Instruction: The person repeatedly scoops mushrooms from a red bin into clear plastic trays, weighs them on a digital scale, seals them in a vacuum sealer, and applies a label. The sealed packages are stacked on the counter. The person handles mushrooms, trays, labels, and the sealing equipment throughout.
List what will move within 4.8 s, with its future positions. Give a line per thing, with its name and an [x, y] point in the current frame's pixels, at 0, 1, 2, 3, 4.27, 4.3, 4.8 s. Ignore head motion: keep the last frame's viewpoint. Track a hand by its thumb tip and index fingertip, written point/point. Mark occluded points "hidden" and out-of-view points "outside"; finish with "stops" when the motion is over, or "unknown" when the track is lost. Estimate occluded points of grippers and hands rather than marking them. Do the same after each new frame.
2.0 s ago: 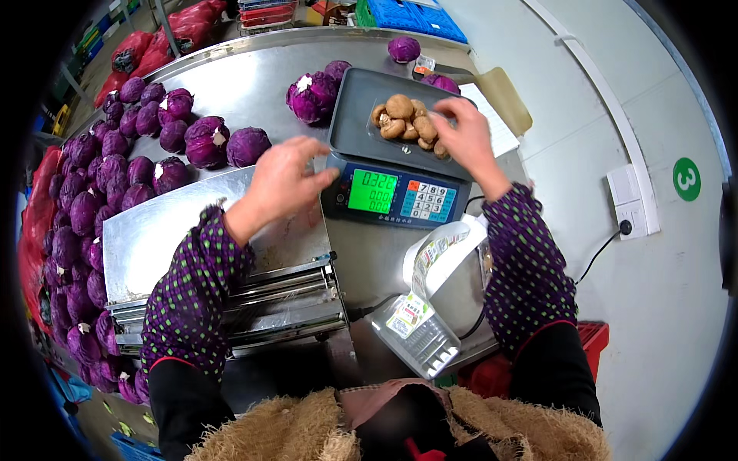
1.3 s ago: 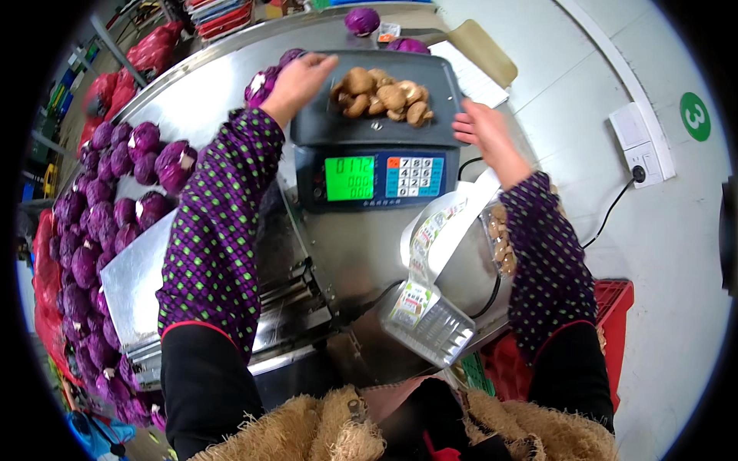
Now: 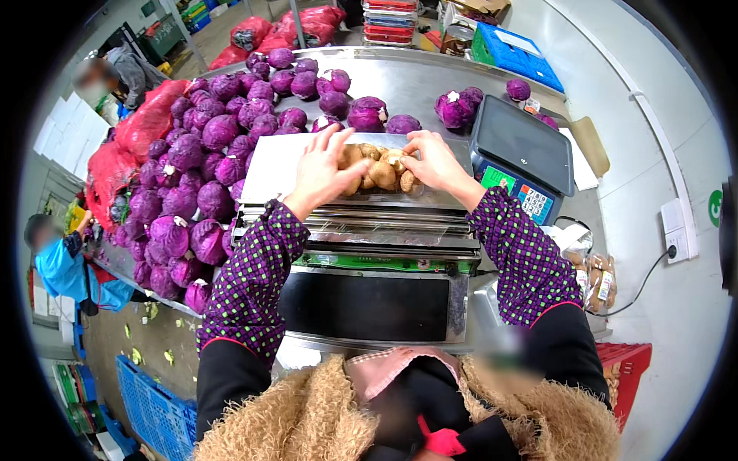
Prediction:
clear tray of mushrooms: [375, 168] [395, 173] [368, 168] [369, 169] [351, 154] [351, 154] [368, 193]
sheet of clear cling film: [369, 230] [369, 230] [369, 230] [369, 230] [328, 222] [324, 178] [367, 180]
left hand: [365, 162]/[350, 132] [384, 180]/[387, 153] [369, 183]/[359, 144] [361, 182]/[358, 146] [234, 209]/[245, 233] [214, 177]/[237, 205] [331, 159]/[336, 161]
right hand: [403, 157]/[406, 150] [416, 177]/[423, 171] [375, 162]/[376, 147] [363, 191]/[376, 150] [493, 233]/[483, 255] [514, 207]/[494, 232] [399, 156]/[404, 155]

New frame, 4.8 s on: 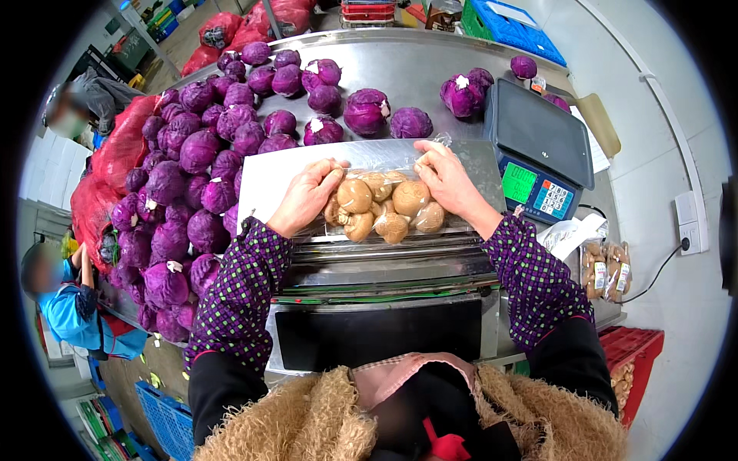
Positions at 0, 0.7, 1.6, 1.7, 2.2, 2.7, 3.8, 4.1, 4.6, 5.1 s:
clear tray of mushrooms: [384, 205] [392, 346] [346, 325] [336, 334] [405, 377] [481, 446] [576, 289] stops
stack of clear plastic trays: [531, 317] [531, 317] [531, 317] [531, 317] [531, 317] [531, 317] [539, 317] [571, 322] stops
strip of printed labels: [570, 236] [570, 236] [570, 236] [570, 236] [570, 236] [570, 236] [547, 231] [550, 251] [570, 303] [540, 297]
printed sticker label: hidden hidden hidden hidden hidden hidden hidden hidden [574, 294] [599, 284]
sheet of clear cling film: [384, 196] [393, 340] [347, 321] [349, 328] [406, 378] [486, 446] [576, 289] stops
left hand: [337, 172]/[343, 172] [343, 339]/[348, 344] [245, 322]/[256, 336] [235, 335]/[246, 349] [396, 365]/[394, 363] outside/[490, 432] [553, 233]/[551, 218] [566, 240]/[560, 237] [565, 300]/[567, 299] [537, 304]/[534, 297]
right hand: [417, 162]/[422, 159] [440, 324]/[442, 316] [424, 282]/[421, 288] [432, 290]/[430, 296] [430, 365]/[432, 361] [441, 451]/[437, 439] [545, 330]/[563, 319] [575, 322]/[588, 312] [578, 302]/[582, 292] [598, 279]/[604, 271]

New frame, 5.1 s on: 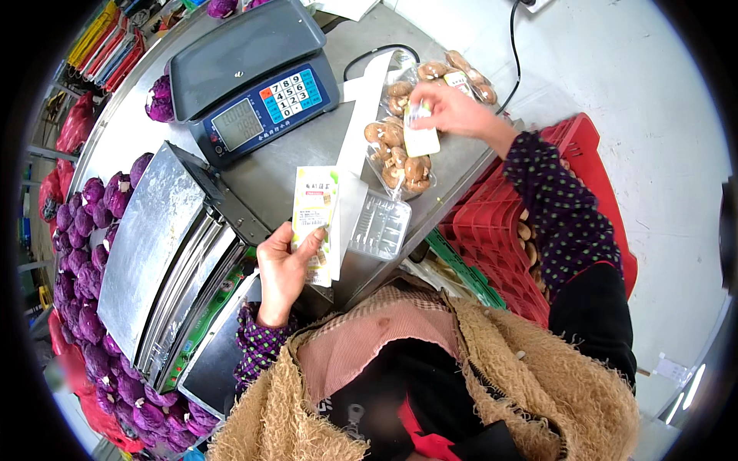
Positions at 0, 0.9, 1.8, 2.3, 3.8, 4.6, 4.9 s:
clear tray of mushrooms: [398, 158] [396, 161] [457, 88] [461, 62] [478, 81] stops
clear plastic tray: hidden hidden hidden hidden [328, 211] [536, 175] [577, 183]
stack of clear plastic trays: [375, 226] [375, 226] [375, 226] [375, 226] [341, 219] [459, 263] hidden
strip of printed labels: [317, 224] [334, 217] [291, 136] [308, 133] [388, 137] stops
printed sticker label: [421, 129] [398, 147] [463, 69] hidden hidden hidden hidden
sheet of clear cling film: [398, 158] [396, 161] [457, 88] [461, 62] [478, 81] stops
left hand: [320, 232]/[318, 225] [338, 224]/[334, 224] [289, 144]/[278, 146] [309, 128]/[298, 122] [319, 211]/[314, 187] [518, 136]/[523, 103] [568, 153]/[573, 147]
right hand: [415, 126]/[416, 111] [399, 173]/[394, 142] [471, 89]/[470, 71] [504, 88]/[501, 66] [330, 262]/[332, 255] [577, 245]/[588, 235] [583, 251]/[584, 250]

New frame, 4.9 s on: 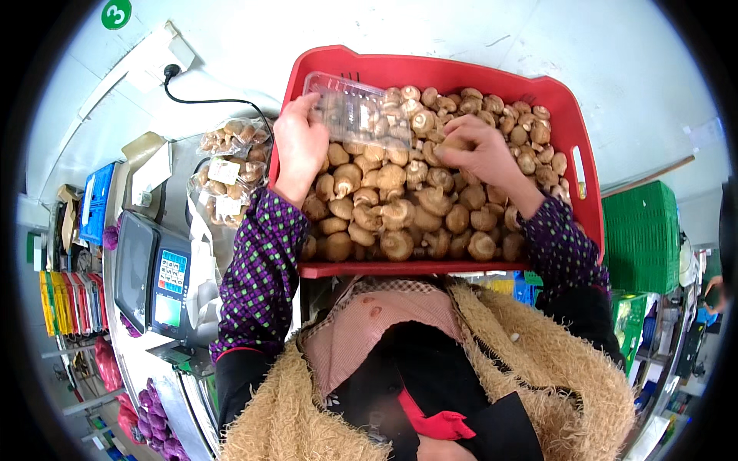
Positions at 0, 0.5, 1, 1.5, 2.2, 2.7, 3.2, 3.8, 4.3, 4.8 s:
clear plastic tray: [359, 112] [351, 97] [350, 99] [354, 99] [383, 126] [374, 96] [361, 94] [372, 112] [394, 146] [397, 145]
pair of brown mushrooms: [454, 146] [385, 90] [389, 90] [388, 87] [399, 84] [407, 83] [391, 78] [406, 97] [410, 153] [417, 142]
handful of brown mushrooms: hidden hidden [396, 162] [431, 135] [374, 104] [360, 94] [338, 102] [353, 119] [370, 151] [384, 152]
brown mushroom: hidden hidden hidden hidden hidden hidden [359, 140] [462, 74] [380, 120] [377, 125]
left hand: [309, 110]/[314, 95] [302, 112]/[301, 97] [305, 112]/[306, 96] [306, 119]/[306, 101] [343, 137]/[341, 115] [325, 117]/[322, 95] [312, 115]/[308, 94] [327, 131]/[323, 106] [345, 153]/[342, 134] [360, 131]/[367, 107]
right hand: [441, 156]/[448, 151] [419, 173]/[422, 147] [394, 174]/[380, 153] [423, 133]/[410, 117] [371, 124]/[359, 79] [368, 166]/[351, 144] [374, 153]/[353, 135] [460, 78]/[463, 62] [386, 117]/[378, 106] [389, 114]/[376, 105]

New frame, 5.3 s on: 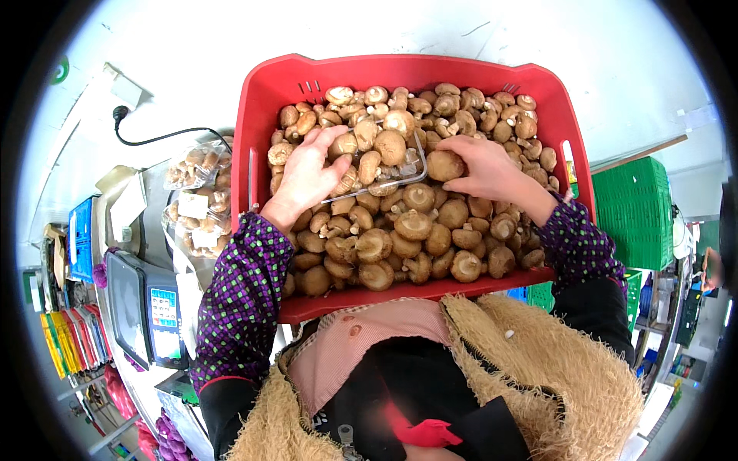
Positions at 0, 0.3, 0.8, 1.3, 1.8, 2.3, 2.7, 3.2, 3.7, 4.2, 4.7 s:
clear plastic tray: [369, 164] [364, 165] [367, 162] [381, 158] [370, 160] [373, 161] [373, 160] [372, 159] [373, 157] [370, 152] [293, 140]
large brown mushroom: [445, 165] [358, 135] [337, 160] [346, 165] [342, 167] [344, 169] [344, 170] [344, 167] hidden hidden hidden
brown mushroom: hidden hidden hidden [420, 162] [411, 153] [411, 152] [410, 152] [411, 150] [408, 154] [408, 155] [336, 145]
small brown mushroom: hidden hidden hidden [374, 95] [350, 115] [363, 147] [365, 142] [365, 141] [364, 140] [364, 136] hidden
brown mushroom: hidden hidden hidden hidden hidden hidden hidden [371, 99] [383, 125] [387, 126] [304, 112]
left hand: [346, 158]/[344, 128] [334, 135]/[338, 127] [313, 150]/[331, 139] [337, 143]/[338, 137] [330, 146]/[332, 139] [343, 147]/[334, 138] [344, 148]/[333, 140] [345, 145]/[332, 138] [347, 147]/[315, 144] [348, 144]/[318, 143] [255, 145]/[227, 148]
right hand: [449, 182]/[441, 144] [364, 163]/[354, 115] [396, 109]/[379, 111] [423, 153]/[420, 148] [355, 116]/[345, 107] [377, 92]/[382, 89] [377, 90]/[376, 77] [377, 106]/[368, 91] [390, 123]/[394, 112] [404, 128]/[403, 113] [329, 108]/[326, 92]

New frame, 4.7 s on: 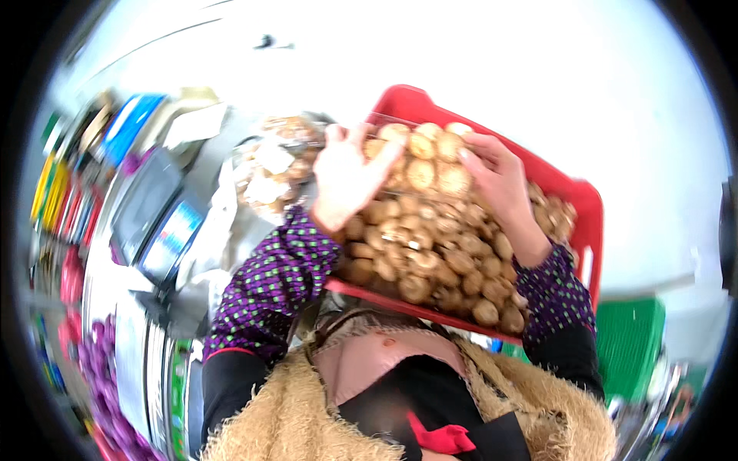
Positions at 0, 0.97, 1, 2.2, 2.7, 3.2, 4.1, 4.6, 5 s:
clear plastic tray: [415, 158] [158, 200] [157, 200] [144, 210] stops
brown mushroom: [453, 180] [165, 195] [164, 195] [136, 218] hidden hidden hidden hidden hidden
brown mushroom: [450, 146] [153, 190] [152, 190] [126, 217] hidden hidden hidden hidden hidden
round brown mushroom: hidden hidden hidden hidden hidden [362, 227] [362, 227] [379, 233] [378, 217]
brown mushroom: hidden hidden hidden hidden hidden [385, 211] [423, 221] [448, 227] [468, 222]
left hand: [401, 145]/[368, 131] [144, 205]/[143, 213] [143, 207]/[141, 213] [158, 290]/[160, 282] [262, 328]/[252, 309] [276, 317]/[270, 296] [338, 235]/[346, 216] [363, 247]/[386, 225] [368, 239]/[379, 198]
right hand: [461, 153]/[460, 141] [156, 184]/[158, 179] [156, 182]/[160, 176] [233, 158]/[223, 149] [410, 186]/[412, 171] [392, 214]/[396, 198] [418, 227]/[419, 217] [429, 226]/[433, 210] [464, 203]/[454, 201]

